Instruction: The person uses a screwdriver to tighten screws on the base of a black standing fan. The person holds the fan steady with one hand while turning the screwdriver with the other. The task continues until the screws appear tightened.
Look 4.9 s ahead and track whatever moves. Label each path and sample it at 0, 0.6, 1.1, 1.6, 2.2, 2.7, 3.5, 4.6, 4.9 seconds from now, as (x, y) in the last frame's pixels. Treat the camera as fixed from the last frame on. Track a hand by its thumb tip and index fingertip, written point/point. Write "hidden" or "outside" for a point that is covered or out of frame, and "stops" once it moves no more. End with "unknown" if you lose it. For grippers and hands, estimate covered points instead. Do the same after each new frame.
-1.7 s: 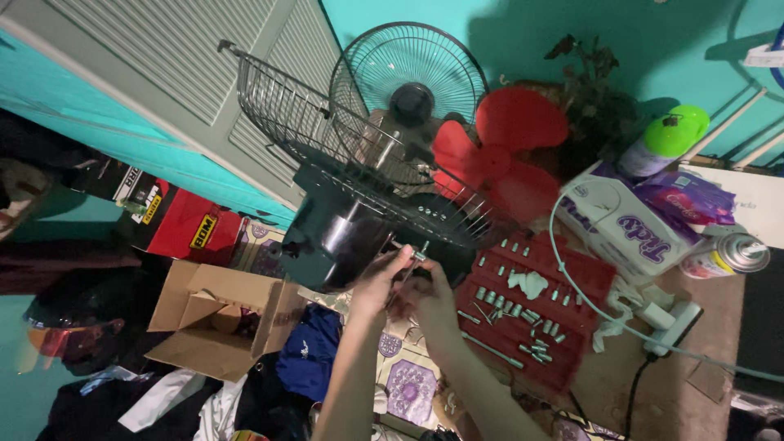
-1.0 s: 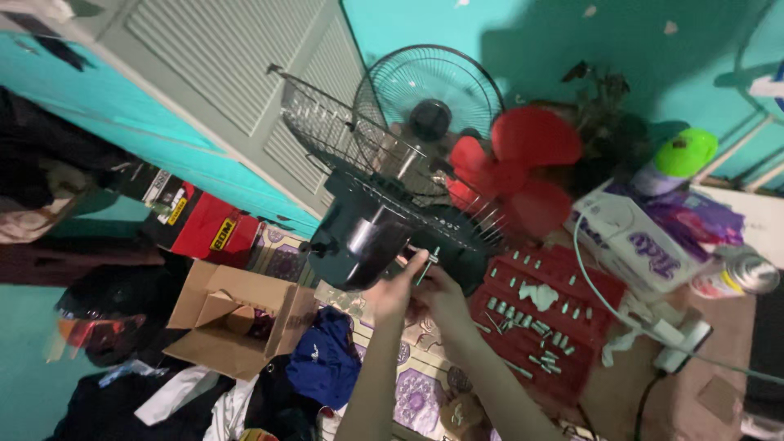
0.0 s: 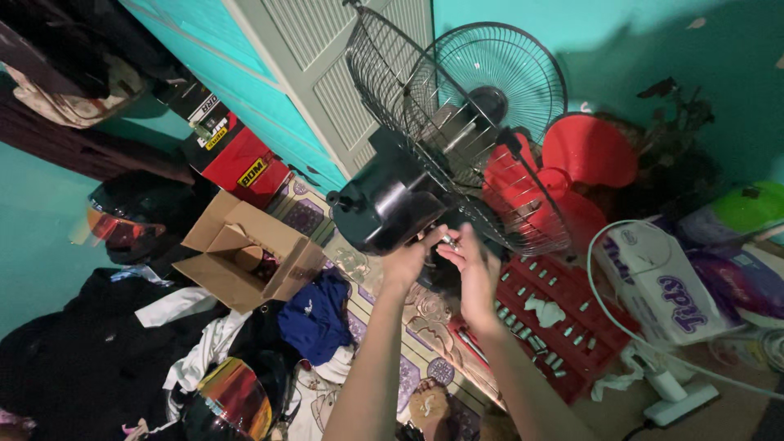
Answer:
metal T-handle socket wrench: (450, 243) (444, 245) (445, 254) (442, 258) (427, 235) (428, 227) (425, 234) (439, 245) (439, 236)
left hand: (444, 231)/(432, 229) (436, 236)/(431, 231) (438, 237)/(436, 231) (434, 234)/(433, 224) (420, 244)/(426, 228) (417, 236)/(417, 228) (429, 231)/(438, 229) (429, 233)/(438, 253) (415, 235)/(414, 236)
right hand: (463, 234)/(450, 233) (436, 251)/(452, 227) (443, 240)/(455, 225) (445, 236)/(452, 222) (440, 242)/(433, 229) (440, 263)/(423, 241) (442, 257)/(432, 233) (454, 235)/(446, 247) (450, 233)/(447, 242)

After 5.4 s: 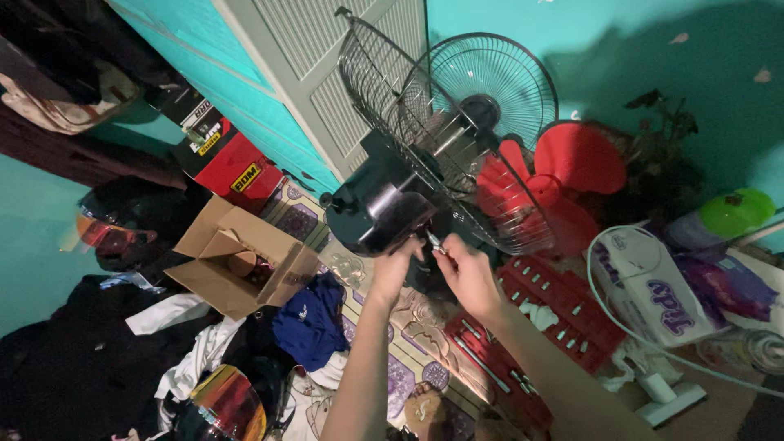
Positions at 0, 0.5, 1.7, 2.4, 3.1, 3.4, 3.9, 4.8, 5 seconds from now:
left hand: (419, 243)/(421, 249) (436, 240)/(427, 232) (438, 242)/(429, 229) (437, 240)/(429, 228) (440, 238)/(432, 232) (441, 240)/(431, 229) (439, 240)/(429, 227) (435, 241)/(432, 235) (435, 244)/(434, 235)
right hand: (438, 252)/(446, 251) (440, 254)/(444, 249) (447, 249)/(450, 239) (443, 256)/(443, 230) (453, 255)/(456, 241) (452, 256)/(450, 253) (450, 257)/(460, 237) (441, 257)/(454, 232) (448, 256)/(445, 250)

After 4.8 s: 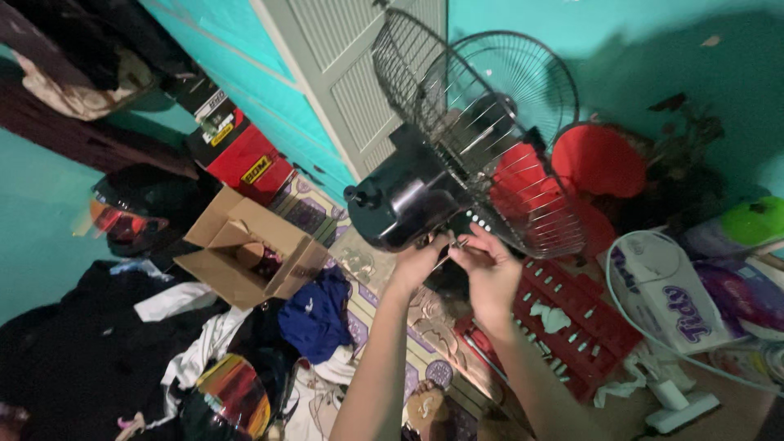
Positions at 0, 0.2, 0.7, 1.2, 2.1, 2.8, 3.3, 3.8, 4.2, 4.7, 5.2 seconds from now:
metal T-handle socket wrench: (454, 247) (449, 254) (460, 251) (469, 255) (468, 244) (468, 247) (454, 232) (448, 243) (452, 248) (458, 242) (455, 241)
right hand: (454, 251)/(469, 226) (461, 251)/(457, 245) (454, 251)/(455, 253) (455, 268)/(454, 258) (458, 245)/(465, 236) (455, 247)/(489, 224) (466, 255)/(452, 237) (454, 271)/(444, 259) (462, 253)/(461, 237) (462, 243)/(458, 235) (461, 264)/(446, 243)

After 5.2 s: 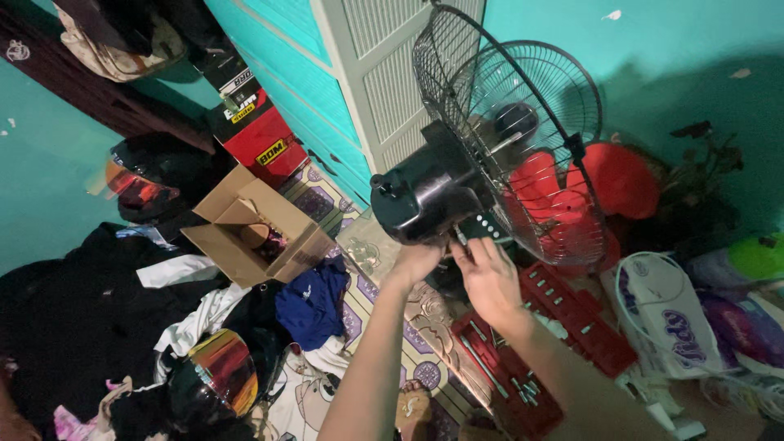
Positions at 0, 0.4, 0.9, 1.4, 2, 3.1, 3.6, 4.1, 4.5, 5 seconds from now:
black electric fan with rear grille: (457, 178) (454, 175) (463, 172) (459, 185) (398, 176) (457, 187) stops
metal T-handle socket wrench: (462, 239) (462, 244) (467, 251) hidden hidden hidden hidden hidden (484, 322) (484, 255)
left hand: (445, 235)/(446, 235) (455, 231)/(455, 222) (455, 232)/(444, 227) (458, 238)/(446, 227) (412, 219)/(406, 217) (483, 382)/(481, 377) (429, 341)/(433, 334) (435, 326)/(435, 323) (424, 302)/(422, 297) (387, 236)/(390, 230)
right hand: (465, 262)/(453, 240) (460, 259)/(452, 243) (461, 250)/(462, 237) (479, 349)/(485, 343) (532, 393)/(531, 378) (558, 410)/(541, 399) (551, 393)/(537, 389) (507, 365)/(496, 360) (495, 322)/(487, 310) (484, 248)/(485, 245)

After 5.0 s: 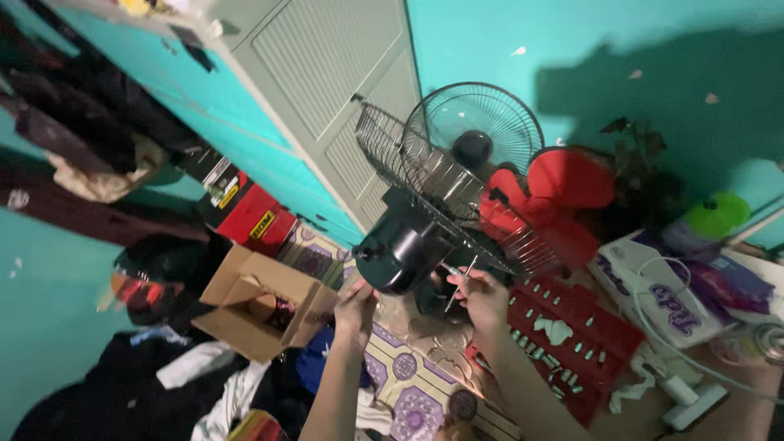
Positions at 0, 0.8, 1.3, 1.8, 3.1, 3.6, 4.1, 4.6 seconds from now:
left hand: (368, 284)/(370, 276) (404, 247)/(410, 238) (392, 251)/(396, 240) (391, 264)/(393, 251) (397, 269)/(395, 251) (404, 278)/(399, 261) (409, 281)/(402, 264) (413, 288)/(410, 272)
right hand: (459, 274)/(460, 270) (454, 275)/(455, 269) (449, 274)/(452, 268) (454, 277)/(454, 269) (454, 281)/(446, 265) (444, 270)/(443, 280) (451, 275)/(443, 280) (449, 272)/(450, 269)

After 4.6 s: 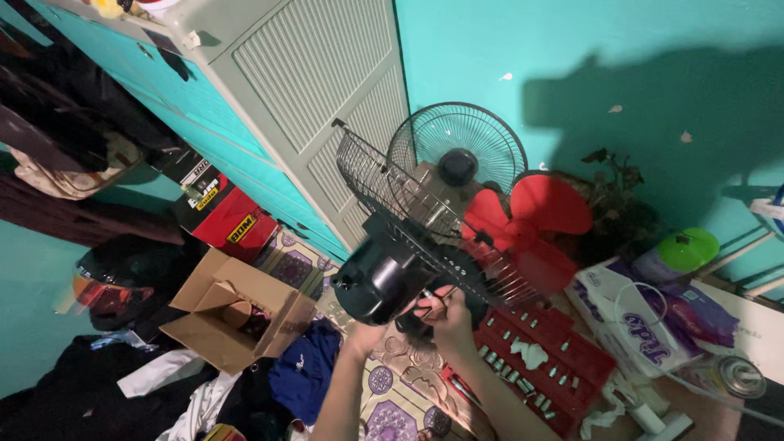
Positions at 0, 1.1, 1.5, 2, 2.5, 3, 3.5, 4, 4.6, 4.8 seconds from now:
right hand: (435, 296)/(436, 292) (428, 305)/(426, 306) (433, 293)/(432, 300) (433, 307)/(422, 307) (433, 305)/(437, 297) (438, 291)/(437, 303) (446, 292)/(444, 296) (442, 301)/(429, 293) (447, 293)/(445, 295) (451, 292)/(438, 298)

